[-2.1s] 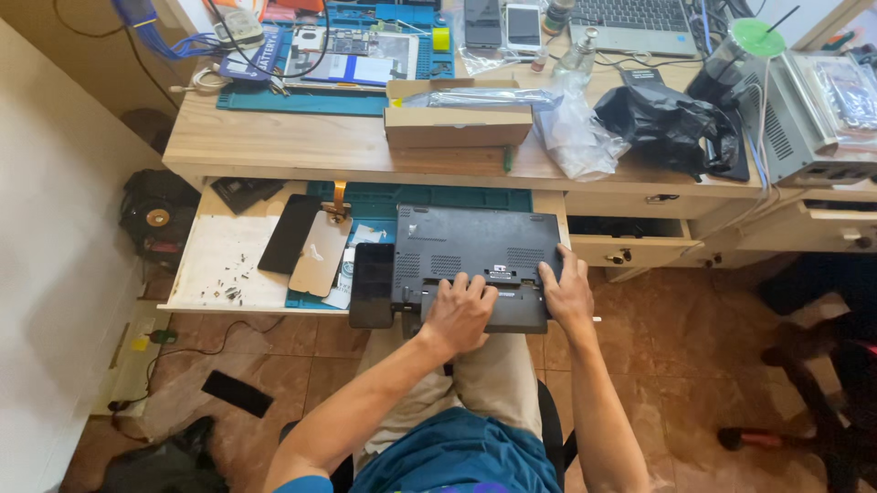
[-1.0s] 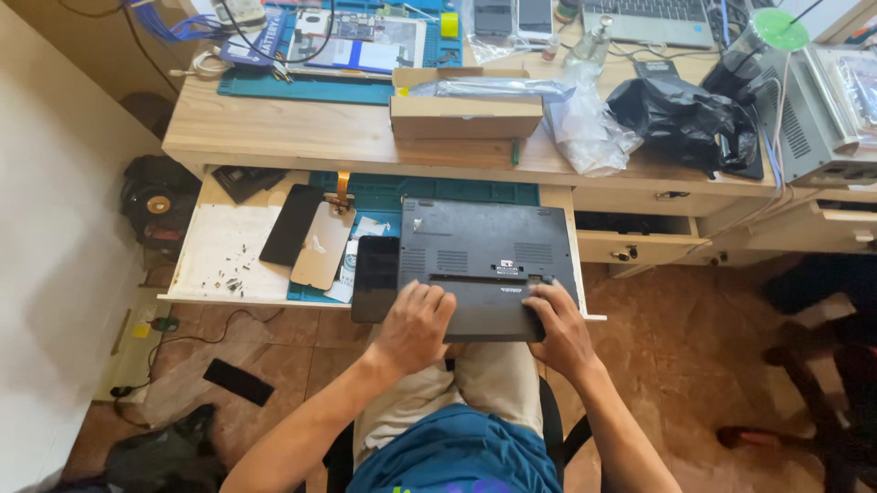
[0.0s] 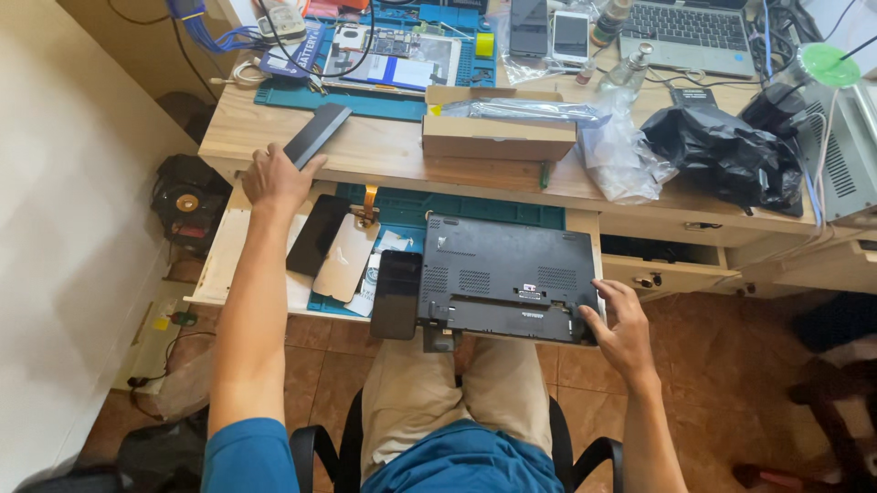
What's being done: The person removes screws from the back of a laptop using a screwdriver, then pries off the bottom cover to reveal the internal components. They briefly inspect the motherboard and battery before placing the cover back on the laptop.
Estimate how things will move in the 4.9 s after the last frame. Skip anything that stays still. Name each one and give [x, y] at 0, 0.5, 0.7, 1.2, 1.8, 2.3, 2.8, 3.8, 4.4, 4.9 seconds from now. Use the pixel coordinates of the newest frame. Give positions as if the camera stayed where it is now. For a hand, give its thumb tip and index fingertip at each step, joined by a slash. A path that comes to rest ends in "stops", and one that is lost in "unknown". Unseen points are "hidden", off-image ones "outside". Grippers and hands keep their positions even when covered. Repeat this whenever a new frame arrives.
black laptop: [508, 278] [510, 276] [509, 275] [508, 277] [515, 272] [517, 265] [516, 267] [516, 265] [516, 259] [515, 266]
thick black laptop battery with white label: [438, 338] [438, 338] [438, 338] [438, 338] [438, 338] [444, 322] [377, 388] [340, 143] stops
left hand: [324, 156]/[280, 158] [320, 150]/[278, 140] [353, 180]/[334, 182] [442, 279]/[415, 257] [429, 355]/[420, 376] [446, 333]/[445, 341] [353, 439]/[359, 450] [316, 167]/[318, 184] [532, 316]/[546, 310] [559, 379]/[558, 377]
right hand: [581, 308]/[594, 281] [576, 277]/[587, 257] [585, 285]/[601, 270] [570, 278]/[598, 258] [590, 268]/[592, 245] [596, 266]/[591, 244] [594, 269]/[585, 250] [593, 268]/[594, 243] [593, 254]/[590, 234] [590, 266]/[592, 245]

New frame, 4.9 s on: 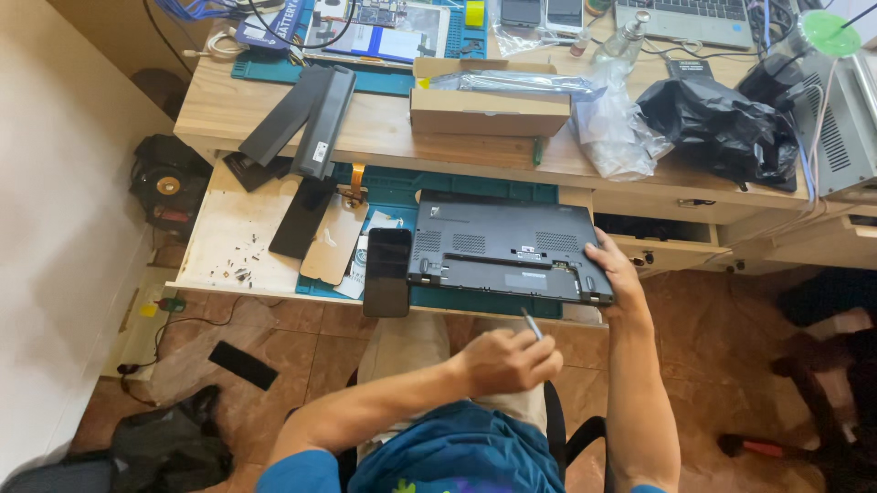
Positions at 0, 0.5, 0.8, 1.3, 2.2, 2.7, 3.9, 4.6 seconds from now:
small screwdriver with red cap: [533, 329] [478, 270] [508, 252] [597, 218] [556, 191] [537, 175] [610, 190] [604, 200]
left hand: [552, 359]/[551, 357] [484, 271]/[482, 266] [517, 258]/[514, 253] [521, 268]/[503, 228] stops
right hand: [583, 245]/[586, 224] [576, 265]/[587, 247] [576, 264]/[583, 235] [578, 225]/[621, 184] [544, 193]/[550, 188] [529, 183]/[536, 176] [608, 191]/[614, 185] [606, 201]/[600, 192]

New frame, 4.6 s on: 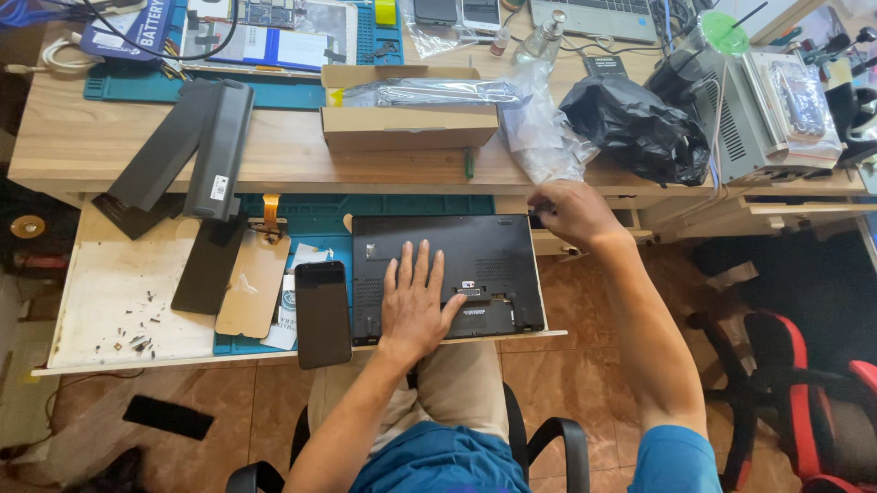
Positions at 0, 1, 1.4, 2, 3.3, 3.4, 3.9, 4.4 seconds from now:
small screwdriver with red cap: [540, 212] [548, 206] [564, 262] [559, 262] [548, 257] stops
right hand: [542, 213]/[535, 204] [545, 211]/[543, 196] [557, 266]/[559, 258] [555, 268]/[558, 259] [545, 255]/[548, 242] [549, 271]/[541, 242] [551, 268]/[544, 242] [554, 263]/[549, 240]

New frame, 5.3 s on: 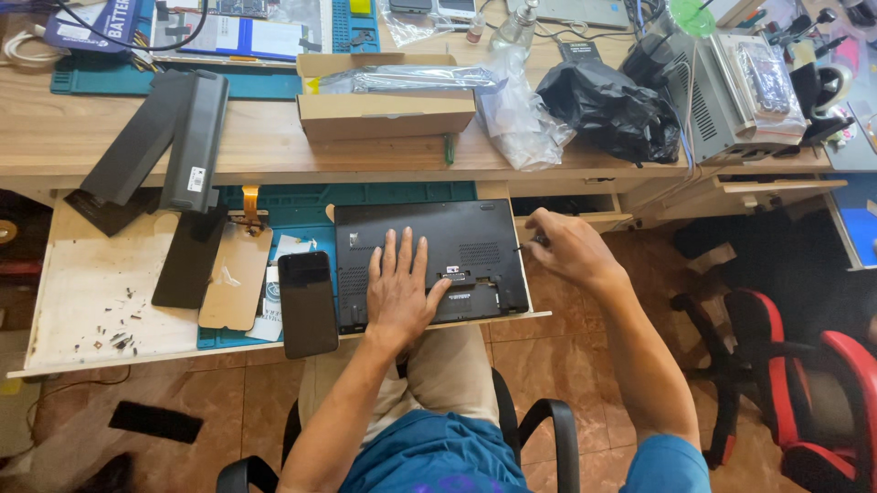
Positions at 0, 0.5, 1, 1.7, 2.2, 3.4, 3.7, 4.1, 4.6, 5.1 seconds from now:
small screwdriver with red cap: [534, 238] [481, 264] [479, 263] [460, 260] [456, 254] [459, 253] [458, 255] [459, 255] [427, 252] [357, 262]
right hand: [532, 247]/[530, 229] [473, 269]/[474, 262] [475, 269]/[477, 264] [465, 269]/[456, 260] [457, 263]/[456, 248] [459, 259]/[459, 245] [461, 264]/[457, 247] [455, 272]/[454, 251] [422, 257]/[421, 248] [354, 267]/[356, 260]

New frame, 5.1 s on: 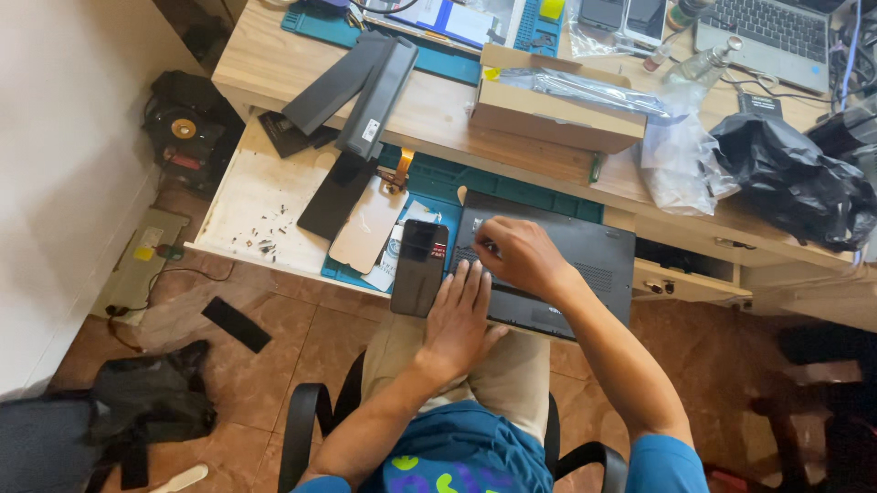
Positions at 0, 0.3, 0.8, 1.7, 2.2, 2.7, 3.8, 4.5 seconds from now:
small screwdriver with red cap: [484, 245] [475, 243] [473, 239] [458, 233] [457, 229] [456, 229] [458, 233] [476, 224]
right hand: [479, 249]/[483, 243] [471, 248]/[475, 244] [473, 243]/[476, 240] [459, 250]/[457, 230] [456, 237]/[465, 229] [463, 237]/[461, 228] [467, 240]/[459, 224] [470, 230]/[470, 223]

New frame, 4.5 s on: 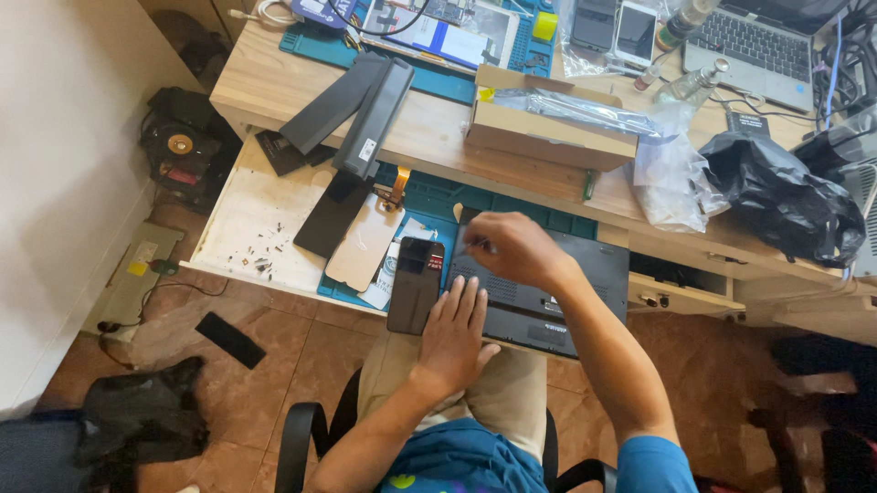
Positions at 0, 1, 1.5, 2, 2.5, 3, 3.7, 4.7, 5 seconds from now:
small screwdriver with red cap: [474, 245] [488, 205] [468, 192] [471, 192] [475, 189] [474, 191] [470, 191] [477, 305] [469, 320]
left hand: [498, 349]/[483, 293] [523, 310]/[491, 258] [522, 312]/[492, 261] [520, 314]/[490, 261] [520, 314]/[490, 261] [520, 314]/[491, 262] [519, 314]/[490, 262] [439, 330]/[442, 301] [442, 338]/[441, 303]
right hand: [468, 252]/[468, 244] [485, 208]/[487, 203] [474, 204]/[468, 189] [475, 203]/[469, 190] [476, 200]/[468, 182] [475, 207]/[473, 188] [473, 202]/[466, 183] [473, 308]/[474, 303] [467, 325]/[467, 318]

